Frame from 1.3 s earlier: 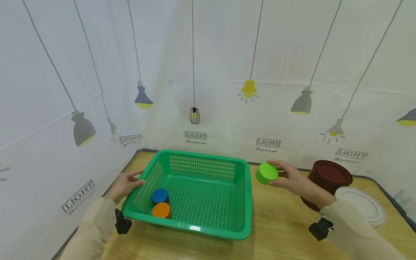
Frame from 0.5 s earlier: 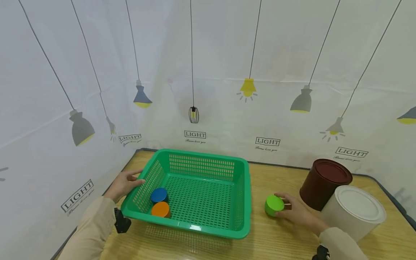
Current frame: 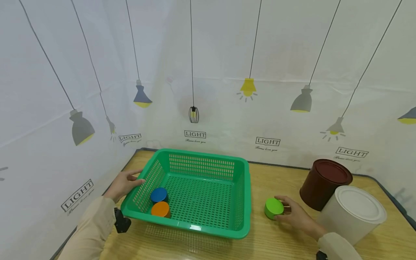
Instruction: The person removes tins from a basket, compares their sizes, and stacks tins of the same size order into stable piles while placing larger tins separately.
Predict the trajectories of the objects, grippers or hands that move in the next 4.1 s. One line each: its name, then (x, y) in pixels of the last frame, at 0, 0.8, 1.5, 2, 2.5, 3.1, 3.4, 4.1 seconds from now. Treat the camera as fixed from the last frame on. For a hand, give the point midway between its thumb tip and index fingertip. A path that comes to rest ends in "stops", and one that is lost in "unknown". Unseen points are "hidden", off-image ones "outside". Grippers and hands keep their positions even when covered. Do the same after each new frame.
right hand: (271, 203) (274, 190) (229, 178) (194, 168) (170, 176) (163, 188) (162, 190) (168, 190)

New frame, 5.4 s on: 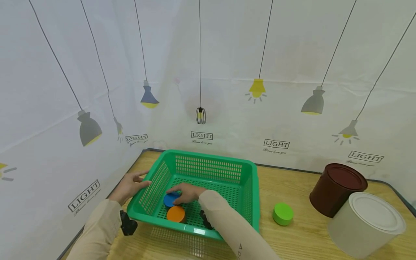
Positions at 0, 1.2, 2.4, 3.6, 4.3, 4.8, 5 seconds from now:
small blue tin: (172, 199) (174, 199) (195, 183) (277, 189) (286, 205) stops
right hand: (172, 194) (177, 195) (195, 180) (274, 183) (282, 197) stops

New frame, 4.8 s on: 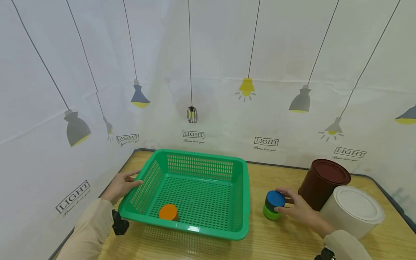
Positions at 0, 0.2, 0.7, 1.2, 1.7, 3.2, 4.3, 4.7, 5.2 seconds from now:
small orange tin: (168, 213) (168, 213) (168, 213) (168, 213) (168, 213) (171, 214) (172, 210) (172, 207) (173, 204)
right hand: (272, 194) (272, 194) (274, 182) (240, 165) (192, 166) (171, 207) (173, 204) (173, 200) (173, 200)

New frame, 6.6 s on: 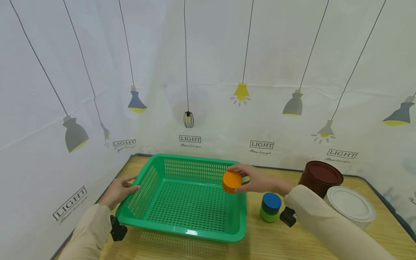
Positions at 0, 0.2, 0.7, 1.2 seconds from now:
small orange tin: (232, 181) (247, 181) (271, 190) (274, 195)
right hand: (229, 178) (244, 177) (266, 184) (268, 188)

